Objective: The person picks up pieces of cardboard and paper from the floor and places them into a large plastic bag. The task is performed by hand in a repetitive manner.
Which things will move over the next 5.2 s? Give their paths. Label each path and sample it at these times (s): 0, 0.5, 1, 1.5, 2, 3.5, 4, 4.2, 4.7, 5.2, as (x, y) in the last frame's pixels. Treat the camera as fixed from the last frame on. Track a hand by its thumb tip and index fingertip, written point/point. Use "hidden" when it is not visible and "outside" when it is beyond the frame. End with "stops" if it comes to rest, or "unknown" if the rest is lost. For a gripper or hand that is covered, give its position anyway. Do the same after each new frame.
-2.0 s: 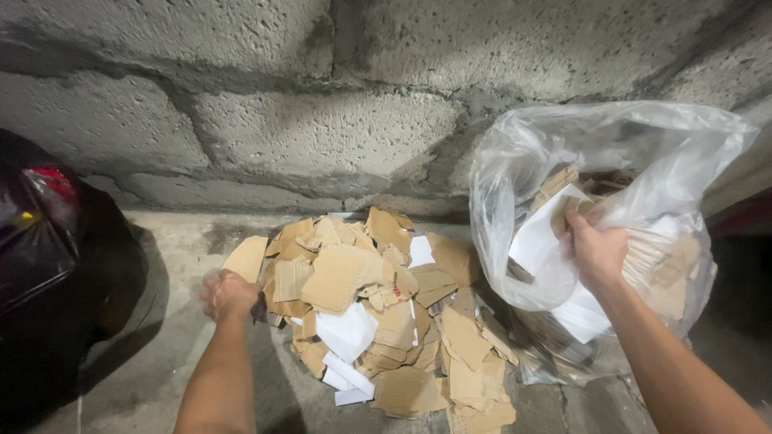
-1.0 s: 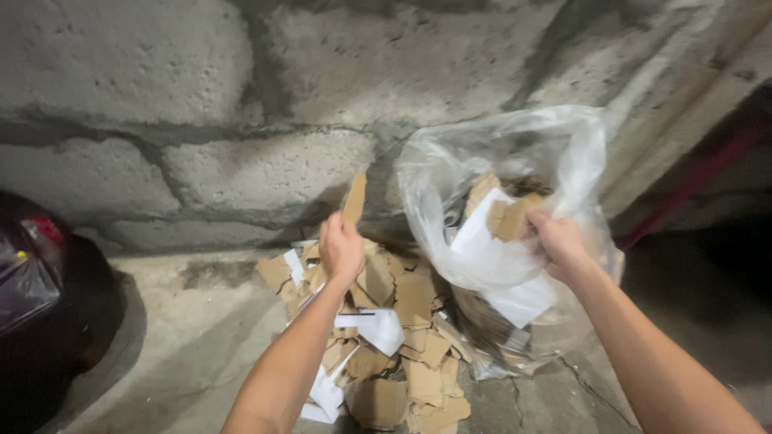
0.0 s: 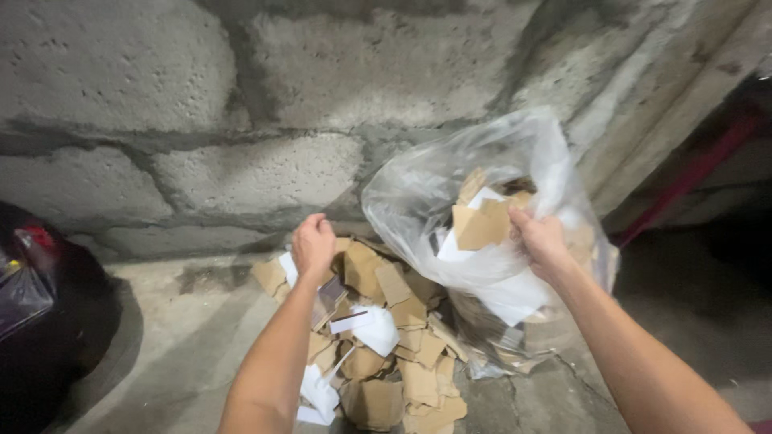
white paper strip with cardboard scrap: (279, 272) (287, 261) (294, 265) (292, 252) (414, 161) (485, 215) stops
squarish brown cardboard piece: hidden hidden hidden hidden hidden (362, 247) (343, 150) (408, 130) (516, 211) (516, 211)
left hand: (325, 221)/(323, 216) (301, 269)/(282, 259) (302, 279)/(285, 266) (299, 265)/(288, 256) (408, 157)/(397, 144) (353, 257)/(354, 255) (329, 175)/(324, 167) (386, 155)/(387, 154) (384, 180)/(383, 178) (358, 244)/(353, 236)
right hand: (511, 210)/(510, 221) (502, 214)/(504, 223) (497, 211)/(500, 221) (504, 210)/(504, 217) (548, 200)/(544, 211) (535, 197)/(532, 211) (553, 190)/(548, 199) (557, 187)/(552, 199) (562, 190)/(557, 200) (534, 210)/(547, 211)

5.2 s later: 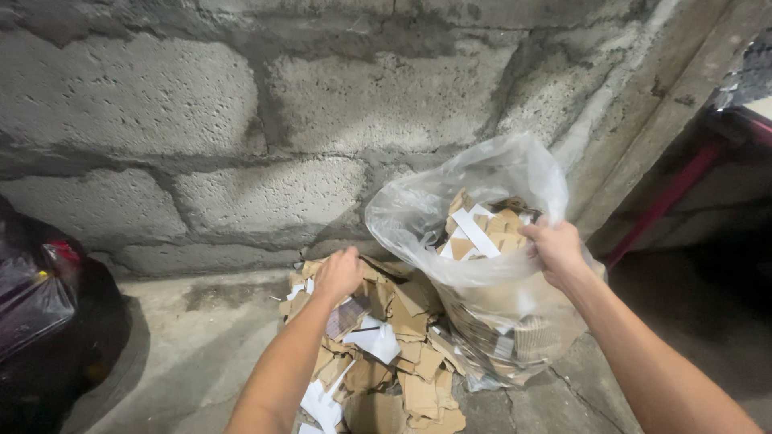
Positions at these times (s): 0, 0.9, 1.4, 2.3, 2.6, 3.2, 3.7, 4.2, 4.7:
ribbed corrugated cardboard piece: hidden (328, 232) (423, 162) (473, 213) stops
torn tan cardboard piece: hidden hidden hidden hidden hidden (342, 253) (445, 171) (504, 224) (504, 224)
left hand: (358, 264)/(354, 258) (331, 241)/(324, 237) (414, 161)/(400, 164) (361, 284)/(370, 276) (365, 311)/(382, 287) (334, 259)/(332, 249) (441, 174)/(431, 166) (364, 245)/(361, 242) (355, 316)/(369, 278)
right hand: (521, 229)/(533, 229) (518, 227)/(520, 231) (537, 214)/(533, 227) (527, 215)/(526, 232) (530, 216)/(525, 231) (538, 209)/(533, 220) (548, 207)/(545, 221) (535, 208)/(532, 220) (518, 216)/(519, 236)

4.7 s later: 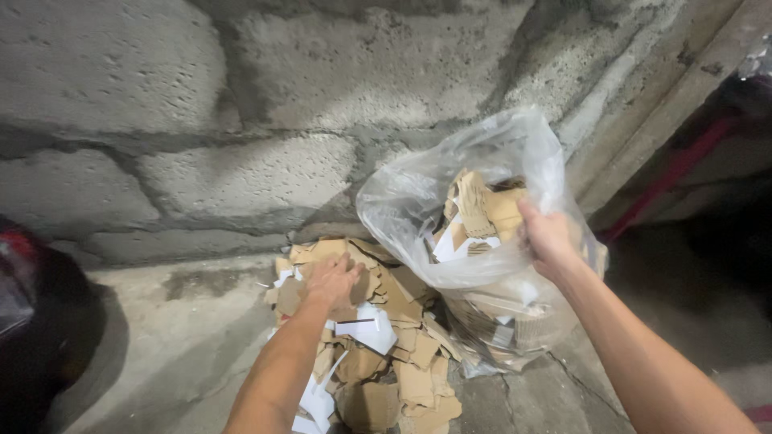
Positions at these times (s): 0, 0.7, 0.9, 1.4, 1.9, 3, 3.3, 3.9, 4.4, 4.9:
cardboard piece with sardines label: hidden (325, 216) (332, 170) (494, 219) (494, 219) (494, 219) (494, 219) hidden hidden hidden
white paper and cardboard bunch: (373, 328) (373, 328) (373, 328) (373, 328) (373, 328) (360, 241) (360, 174) (514, 207) (487, 229) (487, 229)
left hand: (345, 307)/(360, 266) (319, 236)/(309, 224) (334, 188)/(320, 174) (403, 201)/(401, 190) (343, 307)/(359, 283) (329, 250)/(337, 241) (342, 180)/(333, 164) (492, 229)/(488, 224) (486, 230)/(484, 191) (353, 221)/(347, 223)
right hand: (522, 202)/(522, 224) (525, 199)/(523, 220) (527, 195)/(528, 220) (544, 194)/(539, 208) (526, 196)/(525, 216) (532, 198)/(531, 214) (545, 194)/(542, 209) (578, 196)/(564, 205) (553, 195)/(543, 208) (516, 197)/(507, 213)

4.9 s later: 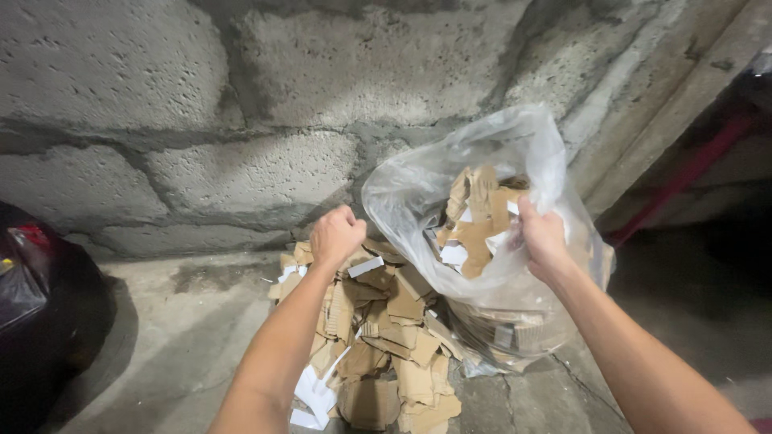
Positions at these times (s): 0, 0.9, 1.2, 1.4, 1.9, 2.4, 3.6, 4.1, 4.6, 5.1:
large clear plastic bag: (492, 237) (492, 239) (495, 236) (493, 233) (499, 243) (515, 247) (493, 240) stops
oblong brown cardboard piece: hidden (373, 265) (369, 266) (375, 258) (382, 135) (498, 219) (514, 204) stops
left hand: (359, 222)/(353, 224) (383, 266)/(383, 260) (374, 285)/(379, 271) (365, 267)/(382, 258) (377, 151)/(369, 140) (468, 195)/(461, 178) (501, 222)/(491, 201) (489, 216)/(490, 186) (335, 218)/(336, 214) (357, 284)/(332, 248)
right hand: (522, 199)/(513, 216) (510, 211)/(502, 229) (514, 208)/(504, 222) (523, 201)/(518, 214) (554, 194)/(544, 202) (563, 194)/(556, 203) (566, 194)/(557, 207) (558, 191)/(549, 199) (526, 199)/(517, 202) (515, 209)/(514, 207)

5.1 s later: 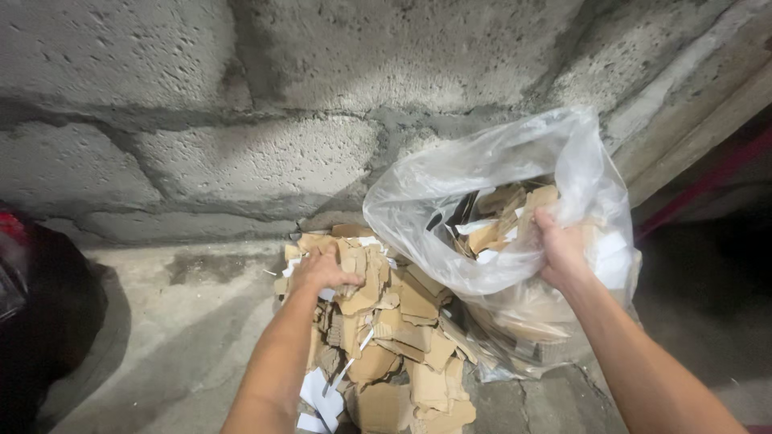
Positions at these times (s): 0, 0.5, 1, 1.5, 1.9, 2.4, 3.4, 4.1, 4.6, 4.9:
large clear plastic bag: (509, 239) (509, 239) (521, 243) (517, 253) (512, 243) (506, 242) (513, 250) (511, 249) stops
small cardboard scraps: (344, 262) (357, 264) (390, 157) (502, 220) stops
broad tan cardboard scraps: hidden hidden hidden hidden hidden (333, 247) (472, 137) (551, 227) stops
flat brown cardboard piece: hidden hidden hidden hidden hidden hidden hidden hidden (341, 262) (334, 246)
left hand: (360, 283)/(333, 242) (354, 283)/(349, 271) (396, 152)/(394, 140) (404, 149)/(397, 140) (348, 223)/(342, 212) (341, 276)/(332, 238) (456, 151)/(448, 146) (352, 208)/(345, 197) (363, 303)/(348, 268) (346, 258)/(335, 247)
right hand: (537, 211)/(535, 208) (539, 207)/(536, 207) (575, 195)/(566, 202) (599, 195)/(586, 205) (556, 222)/(556, 214) (553, 224)/(549, 224) (582, 212)/(579, 211) (602, 243)/(603, 229) (604, 203)/(591, 216) (607, 202)/(596, 216)

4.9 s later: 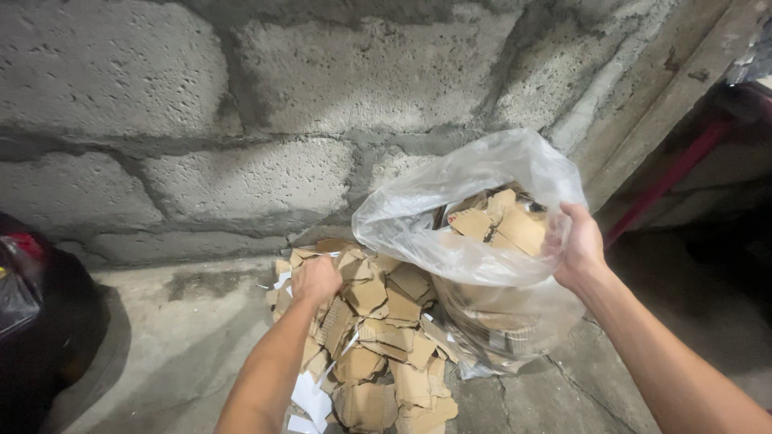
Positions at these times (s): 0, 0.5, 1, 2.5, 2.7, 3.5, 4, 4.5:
flat brown cardboard piece: (326, 262) (389, 152) (525, 238) (525, 238) (525, 238) hidden hidden hidden
cardboard scrap with blue print: hidden hidden hidden (356, 267) (323, 235) (492, 243) stops
left hand: (337, 272)/(327, 263) (374, 173)/(363, 161) (416, 195)/(411, 187) (351, 276)/(350, 260) (328, 240)/(319, 235) (447, 198)/(443, 179) (357, 272)/(362, 260) (352, 317)/(369, 284)
right hand: (564, 203)/(556, 217) (577, 206)/(573, 220) (590, 213)/(580, 220) (550, 211)/(546, 216) (554, 206)/(557, 204) (582, 202)/(572, 203) (556, 200)/(547, 202) (551, 203)/(545, 211)

